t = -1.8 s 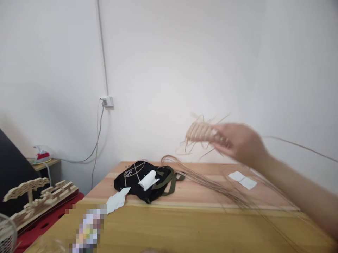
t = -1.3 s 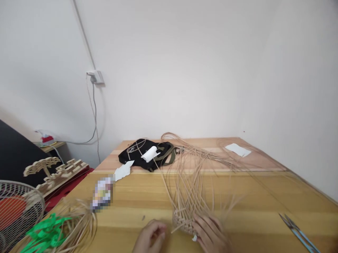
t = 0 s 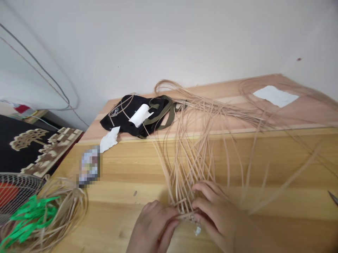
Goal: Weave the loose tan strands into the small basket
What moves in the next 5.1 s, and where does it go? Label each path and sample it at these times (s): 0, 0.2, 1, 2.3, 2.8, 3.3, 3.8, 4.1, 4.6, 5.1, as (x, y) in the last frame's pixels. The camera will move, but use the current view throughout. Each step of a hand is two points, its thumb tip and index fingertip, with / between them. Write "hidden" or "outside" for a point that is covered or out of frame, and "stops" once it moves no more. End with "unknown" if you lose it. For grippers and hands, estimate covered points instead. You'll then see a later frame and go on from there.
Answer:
small tan woven basket with loose strands: (192, 211) (192, 220) (192, 234) (194, 237) (194, 237) (194, 236) (196, 238) (198, 239) (203, 239) (204, 239)
left hand: (174, 219)/(179, 216) (173, 229)/(178, 232) (171, 244)/(176, 244) (174, 238)/(179, 243) (174, 238)/(179, 243) (176, 243)/(181, 233) (184, 244)/(192, 237) (187, 243)/(193, 238) (193, 242)/(195, 234) (196, 242)/(198, 238)
right hand: (199, 212)/(195, 216) (199, 222)/(198, 228) (199, 237)/(195, 242) (207, 240)/(193, 237) (207, 238)/(192, 235) (207, 237)/(193, 236) (207, 240)/(193, 237) (207, 247)/(198, 238) outside outside/(205, 252)

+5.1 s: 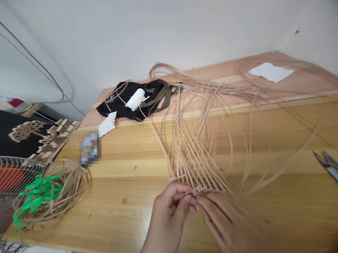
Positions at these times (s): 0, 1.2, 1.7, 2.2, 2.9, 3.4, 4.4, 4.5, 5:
left hand: (191, 196)/(192, 194) (187, 195)/(193, 198) (189, 176)/(187, 181) (186, 182)/(186, 186) (194, 184)/(194, 182) (190, 194)/(192, 182) (199, 185)/(193, 177) (199, 184)/(193, 177) (198, 192)/(193, 180)
right hand: (213, 209)/(198, 203) (201, 193)/(196, 199) (202, 193)/(194, 197) (201, 189)/(195, 194) (202, 191)/(193, 194) (203, 192)/(194, 198) (204, 190)/(194, 196) (204, 189)/(193, 189) (204, 192)/(188, 180)

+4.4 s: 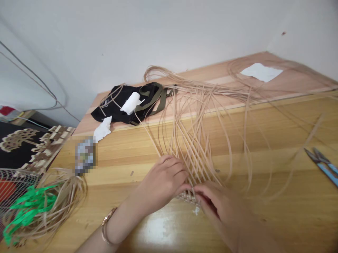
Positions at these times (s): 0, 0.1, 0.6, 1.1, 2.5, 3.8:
left hand: (195, 189)/(189, 180) (195, 187)/(189, 180) (195, 196)/(189, 183) (189, 193)/(192, 194) (197, 195)/(198, 192) (185, 196)/(187, 202)
right hand: (201, 192)/(192, 199) (201, 192)/(190, 192) (200, 195)/(185, 183) (203, 197)/(187, 184) (200, 193)/(200, 202) (199, 193)/(193, 197)

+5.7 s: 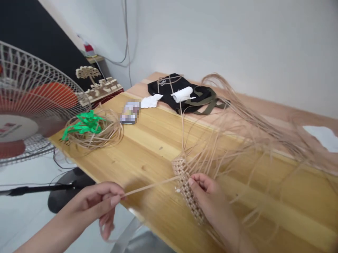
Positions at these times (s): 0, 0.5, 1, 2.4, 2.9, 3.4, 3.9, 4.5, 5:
small tan woven basket with loose strands: (189, 191) (185, 192) (185, 189) (183, 187) stops
right hand: (190, 178)/(187, 185) (186, 177)/(186, 182) (185, 177)/(185, 182) (186, 189)/(180, 182) (186, 187)/(180, 177) (185, 188)/(180, 177) (184, 188)/(179, 179) (185, 189)/(183, 172) (186, 188)/(183, 173)

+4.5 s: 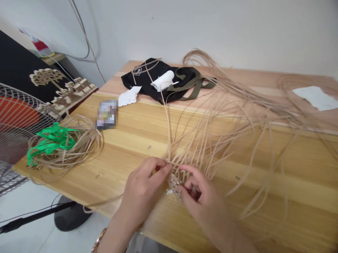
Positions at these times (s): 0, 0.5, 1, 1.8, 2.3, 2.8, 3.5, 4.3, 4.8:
small tan woven basket with loose strands: (177, 186) (178, 184) (177, 184) (185, 193) (186, 193) (186, 190) (186, 192) (183, 188) (183, 188)
left hand: (164, 171)/(172, 168) (172, 185)/(177, 175) (174, 188)/(178, 175) (180, 183)/(185, 180) (179, 186)/(187, 181) (181, 182)/(185, 186) (180, 183)/(183, 193) (182, 184)/(183, 187) (182, 184)/(185, 184)
right hand: (181, 188)/(176, 170) (182, 187)/(176, 170) (183, 192)/(175, 171) (181, 177)/(173, 171) (185, 179)/(178, 183) (181, 176)/(181, 182) (187, 172)/(183, 176) (169, 202)/(161, 198) (179, 222)/(172, 212)

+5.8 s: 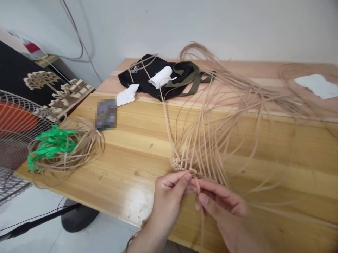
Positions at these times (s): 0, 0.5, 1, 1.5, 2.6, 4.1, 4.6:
left hand: (193, 174)/(196, 174) (193, 176)/(196, 172) (194, 176)/(197, 173) (196, 175)/(199, 170) (197, 176)/(202, 169) (194, 173)/(197, 174) (193, 172)/(197, 174)
right hand: (200, 195)/(194, 182) (197, 189)/(196, 182) (198, 182)/(199, 175) (203, 180)/(202, 172) (200, 173)/(200, 173) (195, 164)/(195, 167) (196, 167)/(196, 166)

